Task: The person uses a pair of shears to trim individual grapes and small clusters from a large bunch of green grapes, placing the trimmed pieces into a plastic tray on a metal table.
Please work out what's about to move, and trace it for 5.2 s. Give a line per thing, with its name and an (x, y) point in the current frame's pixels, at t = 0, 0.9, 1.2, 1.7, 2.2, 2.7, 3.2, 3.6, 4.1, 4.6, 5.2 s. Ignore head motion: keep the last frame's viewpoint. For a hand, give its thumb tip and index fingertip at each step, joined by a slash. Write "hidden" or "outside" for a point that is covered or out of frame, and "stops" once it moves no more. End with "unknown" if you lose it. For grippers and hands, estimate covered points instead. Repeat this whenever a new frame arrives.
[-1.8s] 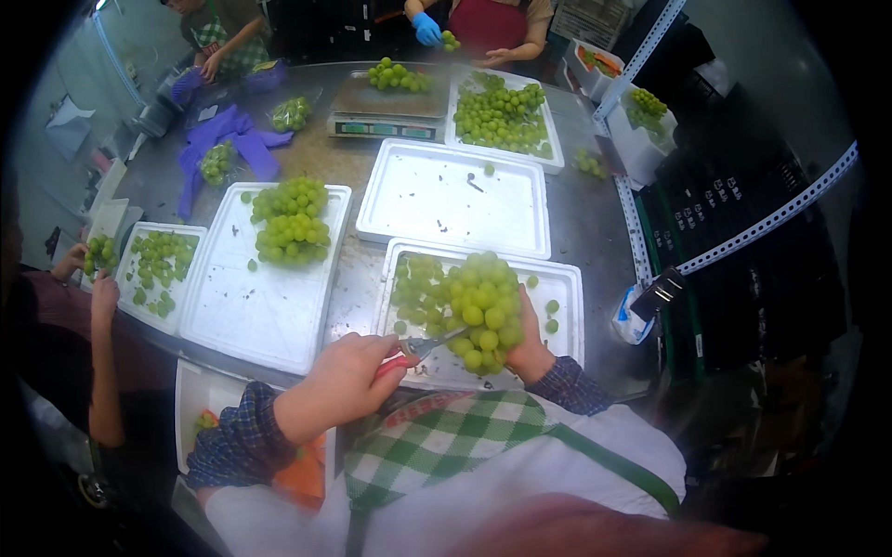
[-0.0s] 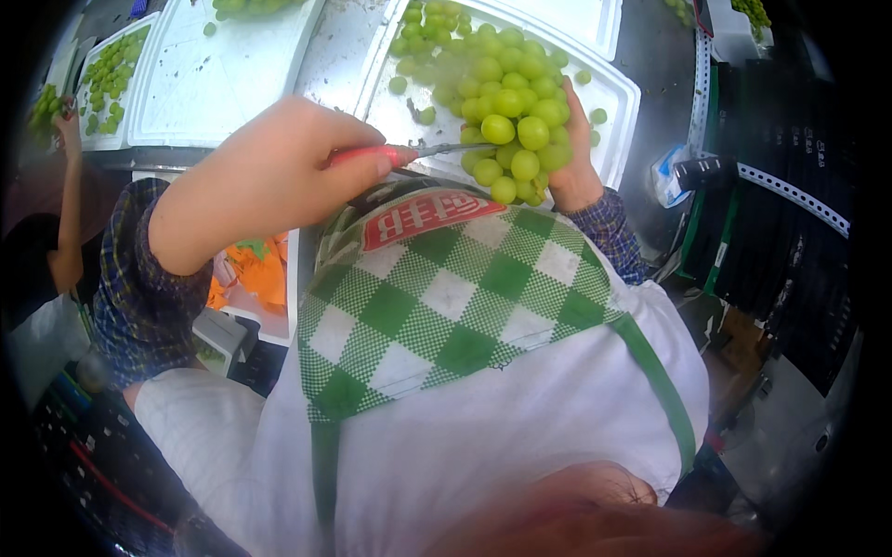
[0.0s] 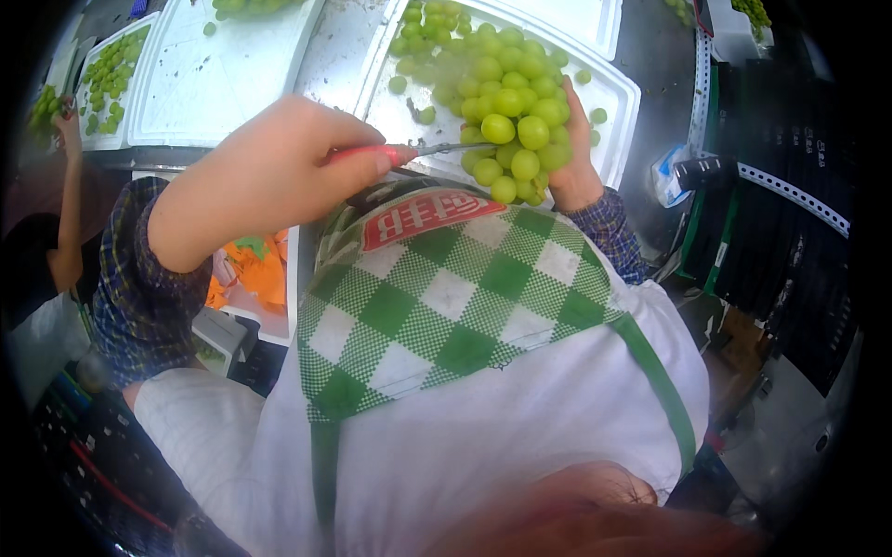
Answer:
red-handled shears: (406, 153) (419, 131) (423, 124) (423, 128) (339, 209) (347, 119) (382, 83) (384, 76) (381, 77) (388, 66) (407, 73)
large bunch of green grapes: (513, 114) (527, 105) (528, 103) (525, 103) (550, 115) (586, 163) (587, 162) (584, 169) (573, 161) (576, 154) (586, 154)
left hand: (380, 160)/(384, 151) (384, 150)/(400, 108) (374, 148)/(406, 86) (385, 153)/(412, 99) (325, 211)/(327, 197) (347, 158)/(353, 128) (382, 108)/(388, 91) (391, 101)/(376, 80) (397, 93)/(377, 76) (397, 86)/(380, 73) (413, 97)/(393, 74)
right hand: (564, 77)/(512, 66) (575, 72)/(526, 58) (576, 69)/(528, 55) (574, 71)/(527, 57) (590, 103)/(554, 82) (625, 154)/(592, 129) (624, 157)/(588, 133) (618, 160)/(585, 136) (616, 155)/(583, 128) (616, 153)/(586, 126) (627, 159)/(600, 129)

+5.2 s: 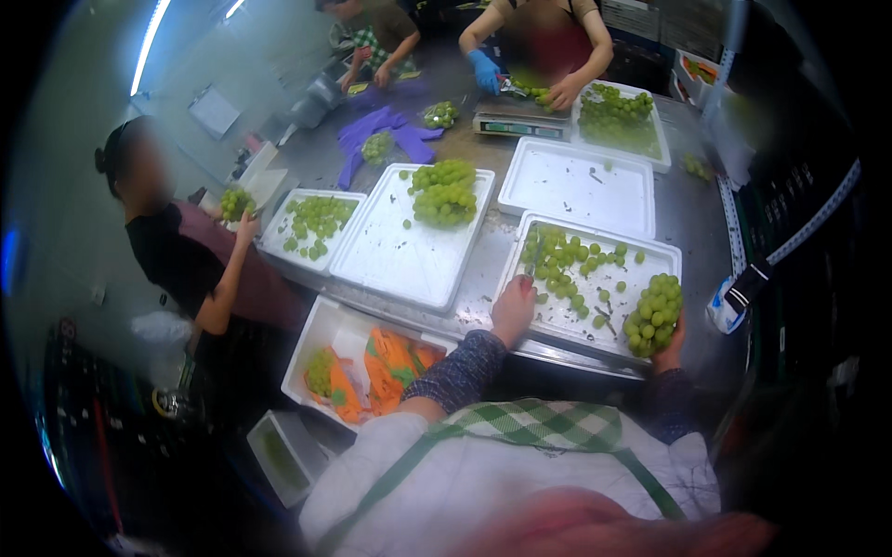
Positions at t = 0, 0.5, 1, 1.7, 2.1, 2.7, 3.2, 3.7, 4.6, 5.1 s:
red-handled shears: (530, 274) (544, 280) (538, 279) (525, 279) (521, 281) (522, 281) (519, 282) (515, 284) (513, 285) (545, 256)
large bunch of green grapes: (654, 315) (659, 317) (662, 316) hidden hidden hidden hidden (645, 318) (653, 305) (670, 254)
left hand: (533, 290)/(521, 276) (549, 295)/(534, 277) (545, 296)/(533, 281) (531, 297)/(519, 279) (528, 296)/(517, 278) (528, 297)/(516, 280) (526, 307)/(516, 288) (524, 299)/(514, 280) (520, 297)/(510, 280) (545, 265)/(543, 269)

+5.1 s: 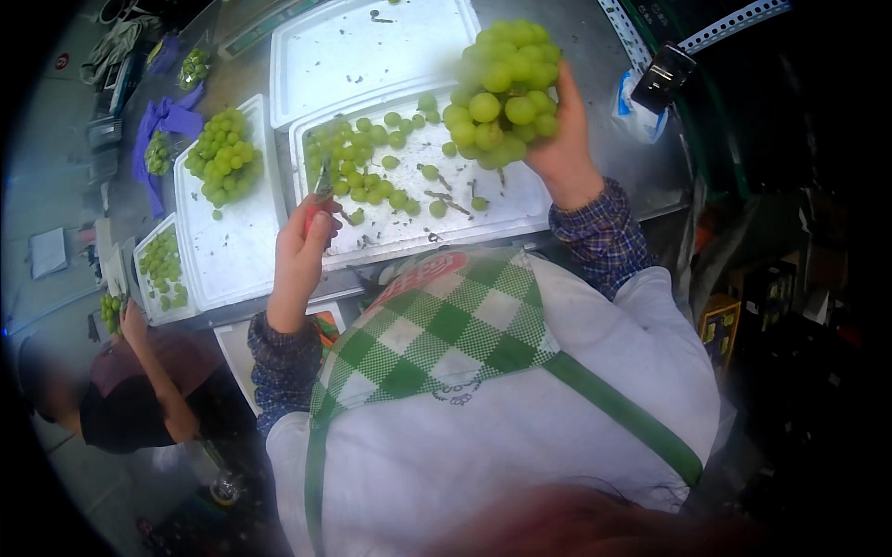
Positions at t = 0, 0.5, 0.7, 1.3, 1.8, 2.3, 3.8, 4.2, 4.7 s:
red-handled shears: (321, 195) (399, 211) (388, 213) (368, 291) (421, 193) (435, 174) (429, 215) (422, 218) (395, 189)
large bunch of green grapes: (505, 92) (505, 63) (516, 56) (528, 65) (559, 60) (564, 62) (542, 80) (513, 93) (473, 91)
left hand: (321, 213)/(333, 203) (373, 239)/(409, 227) (361, 242)/(405, 230) (357, 302)/(350, 294) (402, 237)/(396, 186) (423, 215)/(414, 165) (417, 230)/(425, 228) (404, 235)/(417, 263) (378, 197)/(390, 238)
right hand: (562, 61)/(509, 53) (570, 43)/(524, 29) (587, 41)/(536, 20) (597, 52)/(549, 32) (625, 77)/(588, 40) (616, 84)/(603, 41) (611, 87)/(560, 49) (584, 79)/(530, 52) (528, 55)/(485, 49)

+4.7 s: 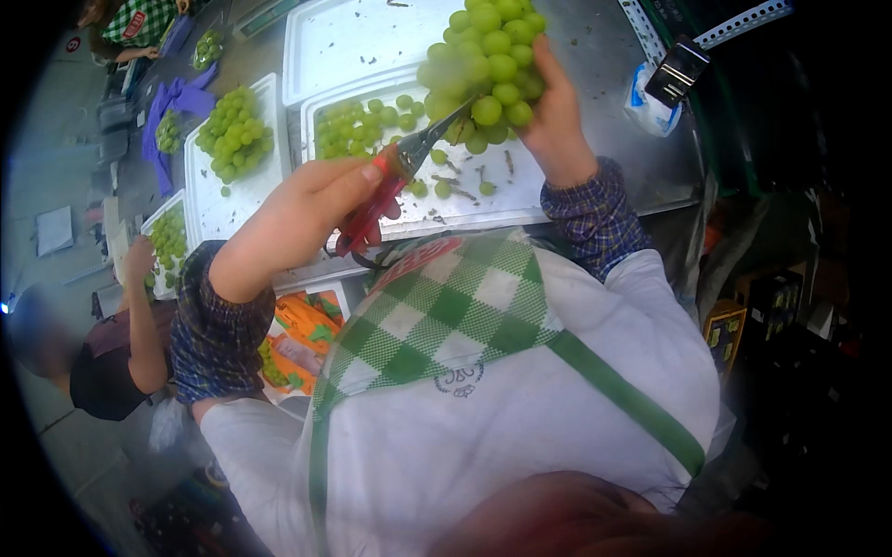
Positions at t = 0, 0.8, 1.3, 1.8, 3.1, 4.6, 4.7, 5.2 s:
red-handled shears: (401, 160) (423, 161) (456, 139) (472, 131) (459, 142) (416, 176) (417, 179) (406, 190)
large bunch of green grapes: (484, 71) (492, 47) (520, 33) (528, 23) (510, 34) (472, 107) (473, 111) (476, 136)
left hand: (383, 166)/(394, 210) (400, 172)/(427, 194) (431, 156)/(470, 165) (461, 148)/(487, 156) (482, 156)/(499, 160) (432, 187)/(451, 191) (432, 192)/(450, 195) (423, 205)/(436, 211)
right hand: (539, 38)/(497, 32) (538, 31)/(523, 14) (552, 37)/(565, 12) (550, 36)/(579, 8) (504, 94)/(578, 23) (518, 72)/(494, 58) (513, 77)/(493, 61) (501, 94)/(457, 114)

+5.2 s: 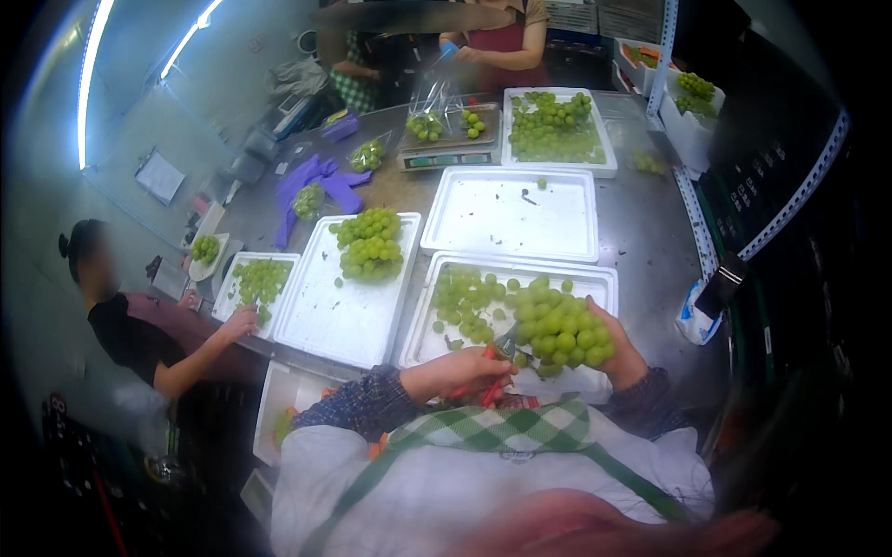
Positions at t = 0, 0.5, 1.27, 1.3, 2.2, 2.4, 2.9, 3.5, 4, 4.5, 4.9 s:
red-handled shears: (499, 350) (505, 359) (522, 373) (522, 373) (510, 373) (516, 378) (522, 375) (522, 371) (512, 368) (491, 380) (496, 381)
large bunch of green grapes: (560, 326) (565, 349) (582, 357) (581, 357) (590, 368) (591, 371) (588, 371) (585, 374) (584, 373) (575, 371) (572, 369)
left hand: (508, 364)/(514, 372) (514, 372)/(500, 385) (512, 387)/(500, 379) (513, 384)/(500, 378) (510, 394)/(496, 380) (508, 396)/(504, 377) (495, 383)/(506, 361) (496, 368)/(507, 352) (489, 376)/(482, 363) (480, 397)/(478, 376) (497, 401)/(484, 387)
right hand: (586, 298)/(552, 306) (587, 317)/(555, 329) (622, 343)/(582, 346) (620, 342)/(582, 346) (615, 348)/(581, 355) (611, 352)/(581, 359) (607, 351)/(576, 357) (604, 354)/(573, 359) (607, 354)/(574, 358) (603, 350)/(570, 348) (603, 351)/(568, 347)

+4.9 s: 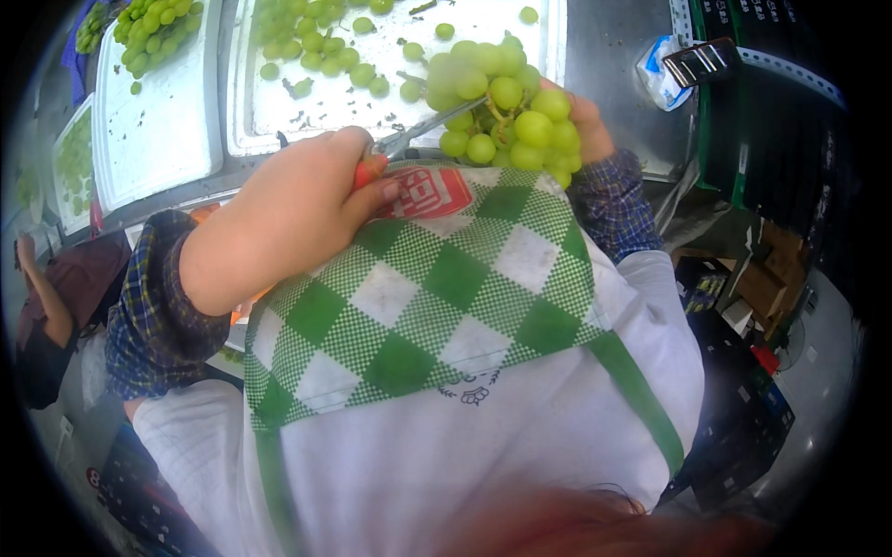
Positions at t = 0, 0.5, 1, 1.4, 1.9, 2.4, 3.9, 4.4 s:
red-handled shears: (381, 150) (380, 149) (311, 131) (318, 149) (319, 156) (261, 170) (401, 23) (391, 29)
large bunch of green grapes: (505, 110) (506, 111) (545, 98) (551, 111) (527, 108) (526, 92) (489, 43) (493, 45)
left hand: (391, 189)/(362, 164) (394, 181)/(361, 171) (323, 159)/(300, 133) (328, 169)/(311, 148) (324, 178)/(302, 156) (268, 194)/(254, 164) (451, 55)/(420, 27) (442, 58)/(412, 31)
right hand: (564, 94)/(491, 72) (565, 92)/(494, 73) (560, 82)/(505, 82) (555, 83)/(501, 82) (555, 76)/(503, 73) (563, 66)/(513, 58) (562, 19)/outside (569, 38)/outside

